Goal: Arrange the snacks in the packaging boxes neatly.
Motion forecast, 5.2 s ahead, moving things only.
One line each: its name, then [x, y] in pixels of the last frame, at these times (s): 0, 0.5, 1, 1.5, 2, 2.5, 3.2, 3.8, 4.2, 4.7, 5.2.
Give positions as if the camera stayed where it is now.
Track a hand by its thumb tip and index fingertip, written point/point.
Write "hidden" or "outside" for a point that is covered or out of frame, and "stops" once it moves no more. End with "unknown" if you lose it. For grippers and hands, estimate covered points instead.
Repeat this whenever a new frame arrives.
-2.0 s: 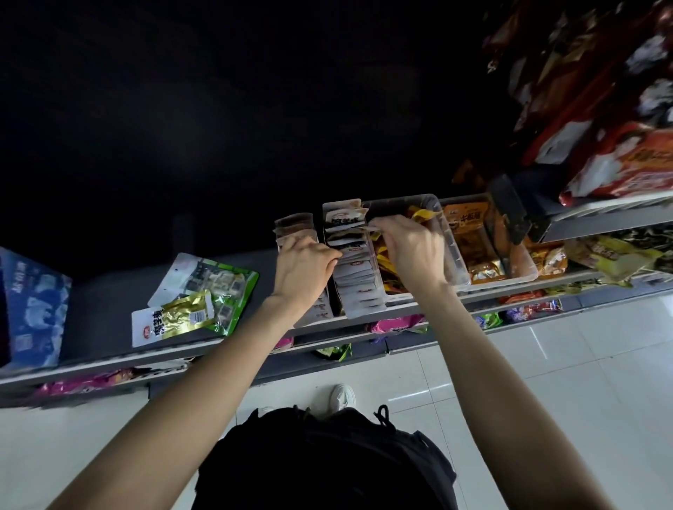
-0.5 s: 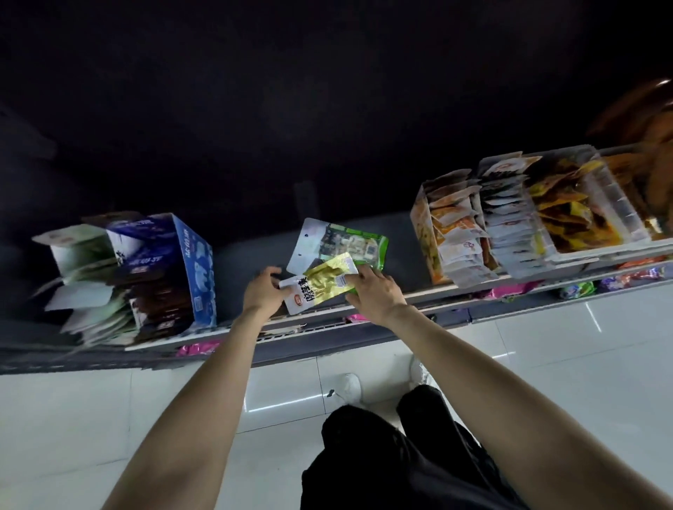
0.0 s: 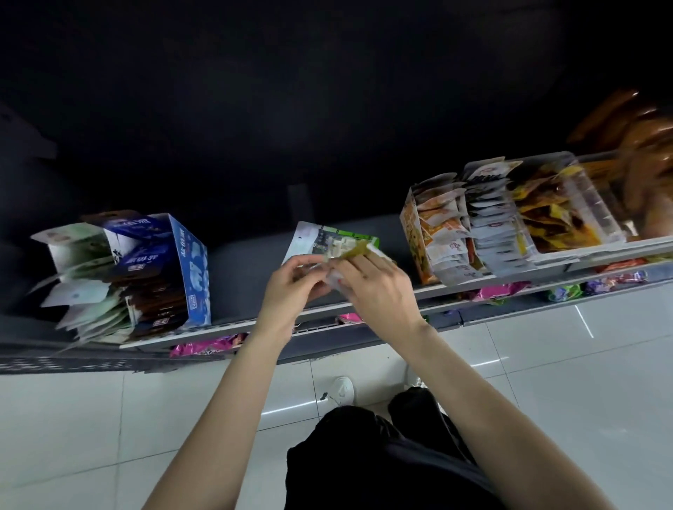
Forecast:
gold and white snack packet: [352, 260] [524, 241] [568, 193] [512, 187] hidden hidden hidden hidden hidden hidden hidden
green panda snack packet: [330, 242] [330, 242] [330, 242] [330, 242] [330, 242] [329, 255] [343, 243] [308, 305] [271, 299] [74, 225] [54, 259]
left hand: [324, 264]/[327, 259] [482, 240]/[481, 223] [489, 204]/[485, 196] [479, 194]/[485, 180] [445, 206]/[438, 209] [322, 292]/[314, 269] [322, 262]/[321, 248] [288, 315]/[287, 295] [182, 331]/[178, 309] [77, 304]/[82, 277] [89, 324]/[96, 311]
right hand: [335, 283]/[337, 265] [545, 233]/[560, 245] [617, 183]/[606, 183] [529, 223]/[513, 210] [513, 217]/[505, 203] [355, 273]/[342, 251] [365, 270]/[361, 260] [329, 299]/[333, 259] [303, 285]/[299, 280] [118, 217]/[116, 211] [88, 251]/[86, 249]

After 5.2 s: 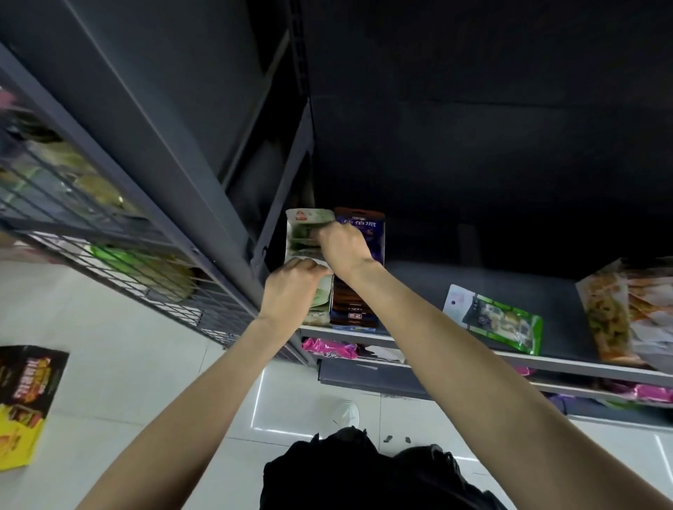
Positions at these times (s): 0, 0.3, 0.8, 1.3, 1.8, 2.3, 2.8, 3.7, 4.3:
green panda snack packet: [308, 236] [306, 244] [317, 247] [317, 247] [317, 247] hidden hidden hidden hidden
green panda snack packet: [493, 319] [493, 319] [495, 316] [487, 317] [541, 292] [402, 237] [324, 221] [310, 229] [378, 237]
left hand: [310, 299]/[323, 289] [315, 286]/[323, 276] [465, 335]/[458, 307] [466, 331]/[448, 307] [516, 338]/[507, 315] [328, 261]/[313, 229] [309, 283]/[319, 265] [315, 273]/[323, 263] [577, 328]/[576, 330]
right hand: [335, 236]/[324, 233] [336, 253]/[316, 242] [524, 334]/[512, 319] [517, 325]/[504, 309] [553, 307]/[547, 283] [454, 227]/[429, 215] [354, 213]/[337, 204] [323, 233]/[317, 215] [607, 359]/[595, 344]

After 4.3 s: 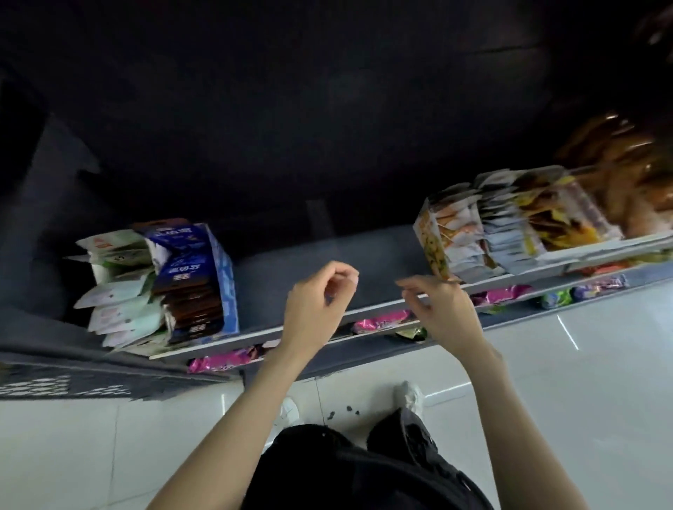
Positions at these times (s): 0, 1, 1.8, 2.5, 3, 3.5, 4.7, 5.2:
dark box of gold and white snack packets: [505, 222] [505, 222] [498, 219] [481, 228] [480, 226] [478, 225] [469, 233] [473, 231]
box of orange and white snack packets: [454, 233] [441, 239] [450, 242] stops
left hand: [354, 278]/[358, 280] [432, 246]/[436, 251] [502, 229]/[496, 211] [470, 236]/[466, 222] [465, 229]/[460, 206] [500, 245]/[476, 200] [458, 213]/[462, 214] [486, 186]/[474, 189]
right hand: [408, 292]/[398, 282] [491, 254]/[494, 250] [519, 233]/[517, 229] [515, 243]/[522, 216] [512, 229]/[523, 202] [500, 241]/[509, 204] [492, 182]/[478, 169] [499, 176]/[480, 162]

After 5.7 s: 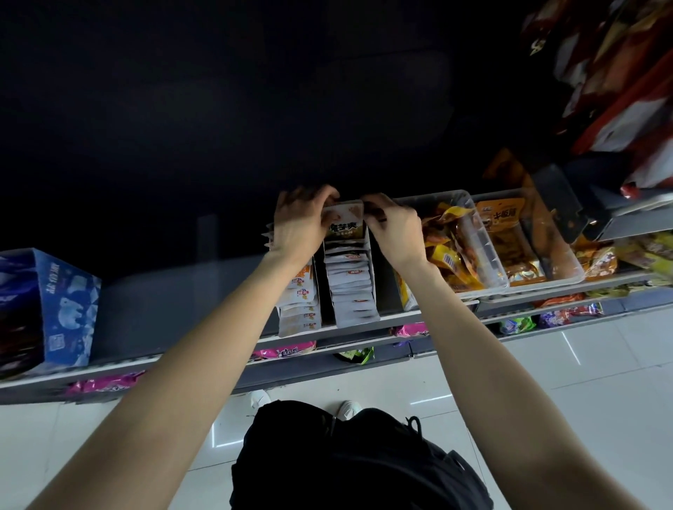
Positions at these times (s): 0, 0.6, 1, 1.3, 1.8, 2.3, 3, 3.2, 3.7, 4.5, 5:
dark box of gold and white snack packets: [349, 265] [349, 265] [350, 265] [351, 268] [350, 268] [347, 265] [347, 255] [347, 252] [341, 247] [342, 243] [342, 239]
left hand: [332, 214]/[332, 198] [338, 250]/[338, 219] [336, 221]/[333, 199] [335, 237]/[336, 224] [346, 248]/[331, 220] [336, 247]/[331, 233] [337, 249]/[335, 231] [328, 245]/[332, 240] [331, 251]/[328, 239] [336, 237]/[335, 219] [349, 283]/[319, 245]
right hand: [370, 211]/[367, 195] [360, 241]/[360, 223] [366, 228]/[369, 208] [364, 288]/[357, 256] [355, 239]/[360, 224] [355, 299]/[357, 279] [361, 270]/[356, 250] [361, 257]/[354, 252] [357, 248]/[363, 233] [352, 258]/[361, 246] [347, 271]/[375, 243]

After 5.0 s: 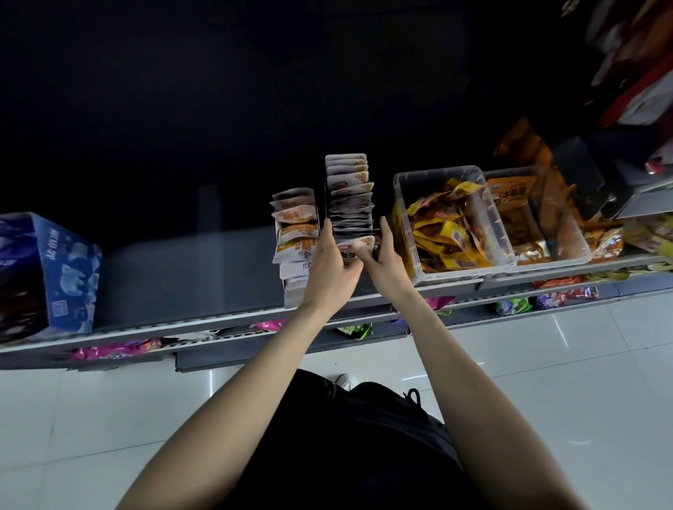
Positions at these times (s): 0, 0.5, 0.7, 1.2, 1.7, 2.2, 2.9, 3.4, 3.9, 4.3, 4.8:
dark box of gold and white snack packets: [350, 212] [370, 234] stops
left hand: [356, 257]/[327, 218] [353, 273]/[352, 243] [344, 267]/[351, 241] [353, 263]/[354, 252] [369, 258]/[363, 245] [366, 239]/[364, 203] [366, 285]/[344, 241] [365, 253]/[346, 220] [372, 245]/[342, 204] [363, 213]/[349, 182] [363, 207]/[338, 183]
right hand: [354, 245]/[382, 218] [378, 268]/[394, 241] [390, 264]/[399, 229] [407, 231]/[397, 198] [379, 238]/[369, 211] [392, 202]/[384, 175] [381, 278]/[386, 244] [375, 253]/[392, 202] [386, 219]/[404, 180] [392, 192]/[383, 178] [367, 208]/[372, 173]

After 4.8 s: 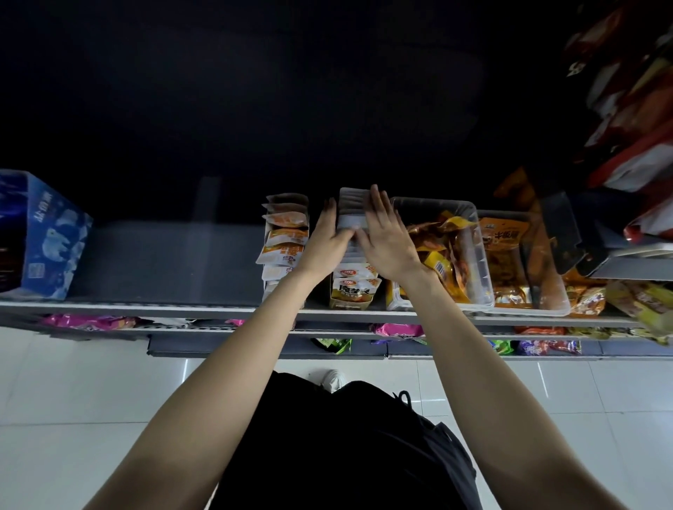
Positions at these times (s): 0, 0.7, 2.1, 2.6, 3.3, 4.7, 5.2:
left hand: [353, 223]/[333, 195] [355, 271]/[338, 232] [368, 272]/[342, 203] [331, 273]/[337, 220] [269, 283]/[272, 249] [281, 280]/[292, 243] [269, 250]/[269, 247]
right hand: [357, 224]/[368, 191] [363, 264]/[376, 226] [371, 220]/[385, 187] [358, 231]/[352, 198] [282, 237]/[284, 193] [306, 224]/[282, 193] [289, 212]/[274, 186]

